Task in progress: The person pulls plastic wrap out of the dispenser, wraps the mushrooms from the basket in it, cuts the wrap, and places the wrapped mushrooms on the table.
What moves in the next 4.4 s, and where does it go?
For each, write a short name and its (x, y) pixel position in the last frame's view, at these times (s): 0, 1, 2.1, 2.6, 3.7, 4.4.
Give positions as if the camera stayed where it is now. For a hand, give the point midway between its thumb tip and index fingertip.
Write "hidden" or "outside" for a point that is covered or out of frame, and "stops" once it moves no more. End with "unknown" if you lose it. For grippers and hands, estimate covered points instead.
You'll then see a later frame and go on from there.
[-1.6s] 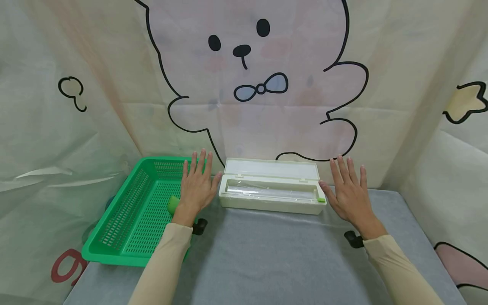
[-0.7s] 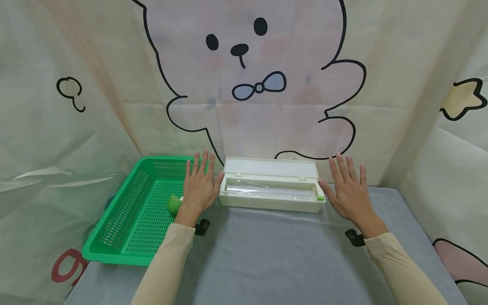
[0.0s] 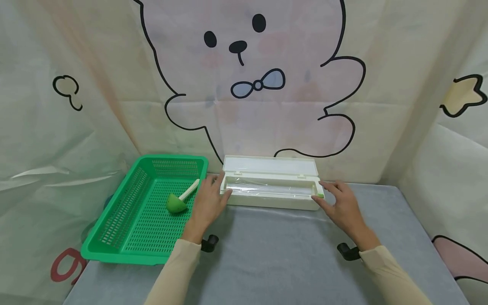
clear plastic wrap sheet: (271, 188) (270, 190) (274, 174) (275, 168) (276, 160) (276, 158)
left hand: (230, 182) (235, 193) (228, 164) (228, 156) (225, 143) (224, 143)
right hand: (321, 192) (315, 199) (331, 167) (335, 161) (342, 150) (346, 147)

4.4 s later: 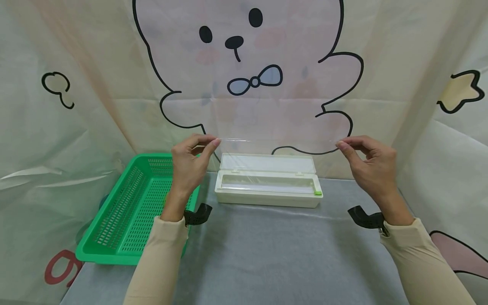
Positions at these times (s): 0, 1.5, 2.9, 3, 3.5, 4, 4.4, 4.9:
clear plastic wrap sheet: (274, 157) (271, 219) (266, 234) (266, 234) (266, 232) stops
left hand: (221, 142) (231, 222) (237, 240) (240, 235) (239, 233) (240, 229) (236, 207) (193, 178)
right hand: (344, 144) (325, 223) (304, 248) (302, 243) (303, 236) stops

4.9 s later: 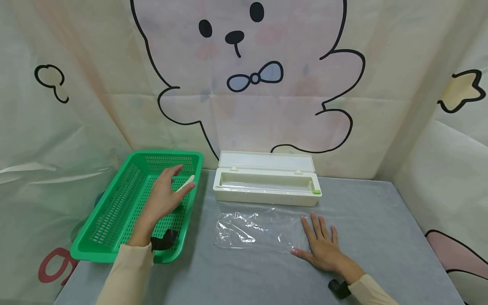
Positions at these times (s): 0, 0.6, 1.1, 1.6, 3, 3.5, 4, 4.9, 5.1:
green-capped mushroom with white stem: (185, 185) (185, 185) (175, 194) (177, 194) (178, 170) (209, 176) (234, 189) (262, 210) (263, 212)
left hand: (191, 176) (174, 187) (173, 195) (173, 198) (173, 173) (204, 180) (230, 193) (260, 213) (261, 215)

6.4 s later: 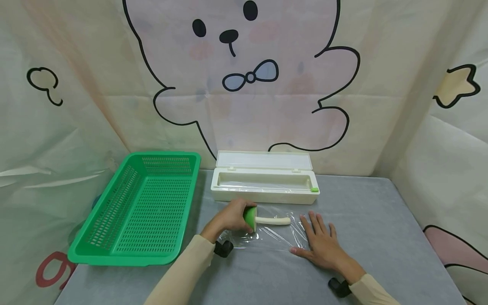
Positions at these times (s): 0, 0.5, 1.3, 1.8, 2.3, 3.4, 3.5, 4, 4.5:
green-capped mushroom with white stem: (262, 220) (261, 219) (261, 220) (261, 220) (261, 218) (262, 213) (262, 216) (263, 224) (261, 210)
clear plastic wrap sheet: (263, 231) (263, 231) (263, 230) (263, 227) (265, 220) (267, 213) (267, 216) (267, 220) (265, 208)
left hand: (258, 221) (254, 217) (230, 246) (226, 242) (225, 224) (225, 212) (225, 213) (226, 218) (224, 202)
right hand: (300, 233) (300, 231) (301, 251) (308, 250) (312, 232) (317, 221) (317, 223) (315, 226) (312, 207)

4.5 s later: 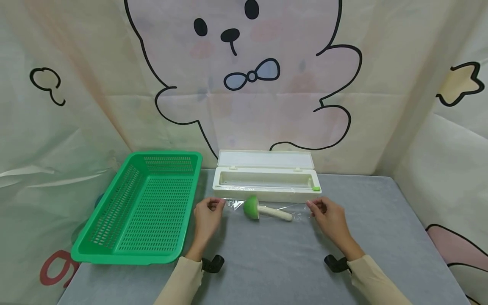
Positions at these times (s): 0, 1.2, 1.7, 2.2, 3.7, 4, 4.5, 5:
green-capped mushroom with white stem: (263, 209) (263, 209) (265, 205) (265, 202) (265, 190) stops
clear plastic wrap sheet: (267, 208) (267, 206) (268, 201) (268, 198) (268, 186) stops
left hand: (226, 202) (228, 197) (228, 193) (227, 189) (225, 174) (224, 174) stops
right hand: (314, 206) (311, 200) (314, 193) (315, 190) (318, 174) stops

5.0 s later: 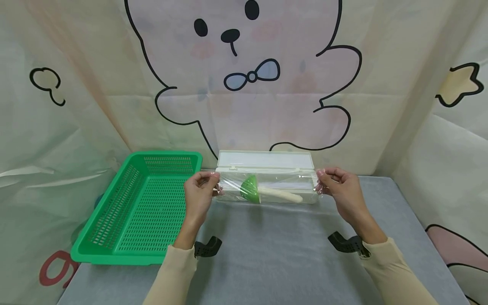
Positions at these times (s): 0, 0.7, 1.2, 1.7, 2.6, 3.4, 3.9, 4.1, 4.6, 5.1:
green-capped mushroom with white stem: (265, 191) (267, 213) (266, 232) (265, 237) (265, 234) (265, 238) (266, 240) (265, 235) (265, 222) (264, 220)
clear plastic wrap sheet: (268, 187) (269, 209) (269, 223) (268, 229) (267, 228) (267, 229) (268, 232) (267, 229) (268, 220) (268, 217)
left hand: (221, 176) (223, 197) (227, 217) (227, 225) (227, 222) (227, 214) (239, 238) (236, 234) (236, 226) (235, 214)
right hand: (321, 174) (320, 196) (315, 220) (313, 228) (314, 227) (306, 235) (306, 243) (306, 240) (309, 230) (307, 221)

